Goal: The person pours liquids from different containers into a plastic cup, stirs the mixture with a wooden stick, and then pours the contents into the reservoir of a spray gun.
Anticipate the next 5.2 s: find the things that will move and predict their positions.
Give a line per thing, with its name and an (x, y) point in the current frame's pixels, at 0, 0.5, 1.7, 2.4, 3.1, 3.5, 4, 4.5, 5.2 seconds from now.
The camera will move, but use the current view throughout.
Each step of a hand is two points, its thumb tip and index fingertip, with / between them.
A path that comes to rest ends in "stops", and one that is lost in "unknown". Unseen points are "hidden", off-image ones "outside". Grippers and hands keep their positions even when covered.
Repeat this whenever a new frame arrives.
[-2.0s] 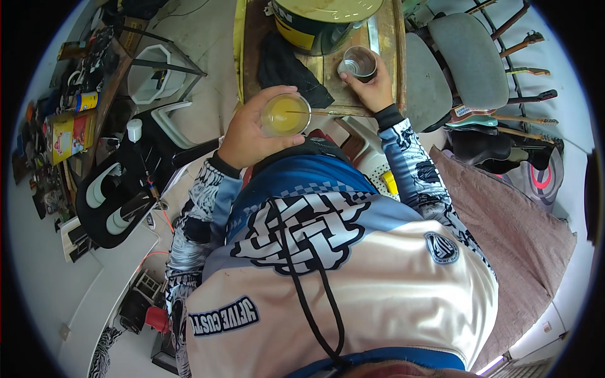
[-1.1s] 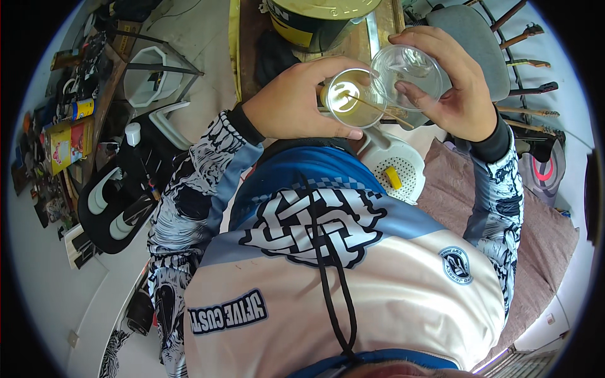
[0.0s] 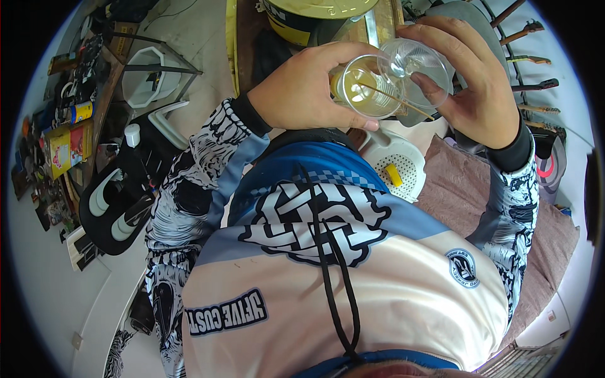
plastic cup of yellow mixture: (364, 87) (368, 88) (296, 112) (219, 136) (180, 323) (184, 339) (185, 339) (184, 342) (160, 332)
clear plastic cup: (415, 74) (415, 78) (358, 72) (355, 55) (355, 55) hidden hidden hidden hidden
thin wooden stirring stick: (394, 100) (396, 100) (319, 115) (235, 132) (181, 338) (185, 350) (185, 349) (182, 351) (166, 344)
right hand: (426, 76)/(407, 28) (430, 80)/(407, 32) (340, 82)/(356, 55) (314, 101)/(332, 71) (179, 337)/(178, 336) (184, 351)/(184, 349) (185, 350)/(184, 349) (184, 353)/(183, 352) (158, 341)/(158, 339)

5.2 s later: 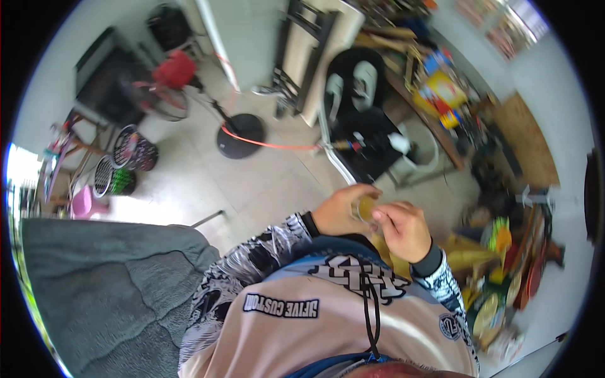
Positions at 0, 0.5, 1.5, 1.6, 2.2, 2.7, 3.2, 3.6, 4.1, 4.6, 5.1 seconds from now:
plastic cup of yellow mixture: (365, 210) (280, 200) (155, 201) (134, 199) (122, 180) (122, 162) (104, 120) (88, 113) (83, 99) (92, 76) (93, 72)
thin wooden stirring stick: (334, 228) (276, 186) (159, 185) (137, 185) (126, 168) (124, 147) (95, 115) (80, 108) (83, 91) (85, 77) (88, 66)
left hand: (373, 232)/(377, 194) (298, 212)/(279, 178) (169, 203)/(152, 189) (144, 201)/(131, 187) (130, 177)/(121, 171) (130, 158)/(118, 155) (111, 117)/(103, 112) (90, 115)/(89, 105) (85, 101)/(86, 91) (93, 78)/(95, 70) (92, 75)/(96, 65)
right hand: (381, 212)/(381, 210) (287, 186)/(288, 187) (80, 98)/(63, 96) (66, 111)/(54, 107) (87, 176)/(77, 185) (113, 139)/(111, 137) (98, 109)/(97, 110) (82, 103)/(82, 103) (79, 90)/(80, 90) (84, 72)/(85, 72) (89, 64)/(90, 64)

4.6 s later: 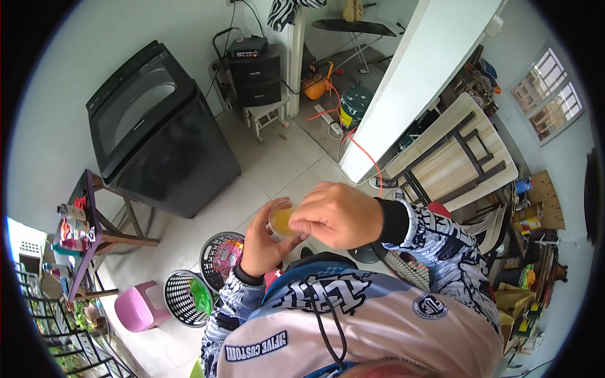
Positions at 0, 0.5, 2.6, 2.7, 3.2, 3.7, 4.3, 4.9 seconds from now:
plastic cup of yellow mixture: (285, 219) (272, 200) (274, 207) (274, 204) (275, 205) (276, 202) (286, 201) (309, 213)
thin wooden stirring stick: (323, 253) (274, 189) (278, 201) (278, 199) (282, 195) (284, 202) (292, 204) (323, 211)
left hand: (305, 234)/(286, 198) (287, 216)/(274, 178) (290, 225)/(275, 185) (290, 224)/(276, 184) (291, 223)/(277, 184) (293, 223)/(280, 182) (299, 223)/(291, 180) (311, 237)/(318, 196)
right hand: (300, 229)/(301, 228) (285, 188)/(286, 185) (285, 194)/(285, 192) (287, 195)/(288, 192) (286, 192)/(288, 191) (291, 193)/(293, 191) (299, 200)/(300, 197) (332, 213)/(333, 211)

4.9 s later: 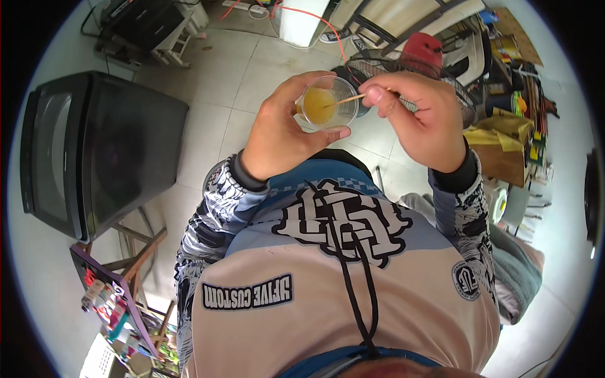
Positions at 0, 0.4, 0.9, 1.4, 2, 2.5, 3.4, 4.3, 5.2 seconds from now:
plastic cup of yellow mixture: (327, 104) (331, 114) (400, 134) (412, 134) (404, 118) (408, 124) hidden (443, 117) (504, 120)
thin wooden stirring stick: (356, 97) (410, 99) (480, 117) (490, 122) (439, 118) (479, 103) (482, 112) (473, 129) (520, 132)
left hand: (342, 135)/(330, 79) (349, 144)/(342, 87) (408, 168)/(412, 110) (421, 168)/(425, 108) (411, 147)/(416, 94) (415, 152)/(423, 98) unknown
right hand: (373, 97)/(370, 93) (482, 98)/(463, 80) (555, 145)/(542, 121) (558, 146)/(543, 124) (466, 116)/(455, 108) (549, 134)/(536, 112) (550, 144)/(540, 120) (480, 127)/(478, 122) (523, 137)/(522, 133)

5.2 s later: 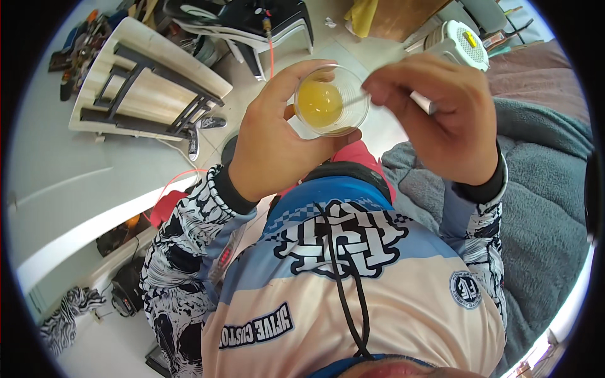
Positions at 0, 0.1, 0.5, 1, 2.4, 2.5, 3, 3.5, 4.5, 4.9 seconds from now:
plastic cup of yellow mixture: (329, 101) (342, 80) (393, 28) (403, 19) outside outside hidden hidden hidden outside
thin wooden stirring stick: (361, 97) (364, 60) (420, 9) (427, 13) hidden hidden hidden hidden hidden hidden
left hand: (348, 133)/(332, 63) (360, 116)/(344, 47) (407, 56)/(393, 7) (416, 44)/(405, 2) unknown
right hand: (380, 90)/(369, 85) (392, 64)/(382, 59) (432, 19)/(427, 13) (444, 15)/(440, 7) unknown

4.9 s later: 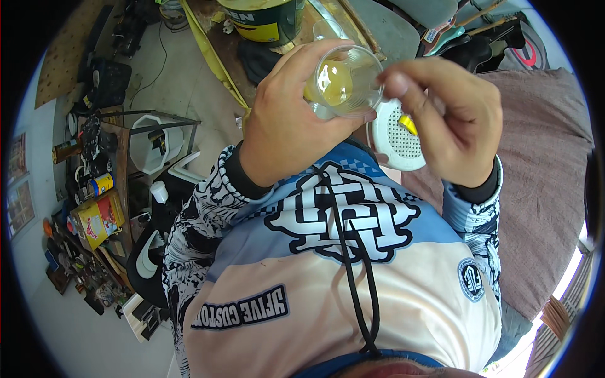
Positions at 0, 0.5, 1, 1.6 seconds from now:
thin wooden stirring stick: (378, 82) (378, 91) (368, 69) (364, 71)
right hand: (395, 78)/(388, 69) (402, 85)/(396, 76) (395, 72)/(389, 67) (374, 78)/(371, 68)

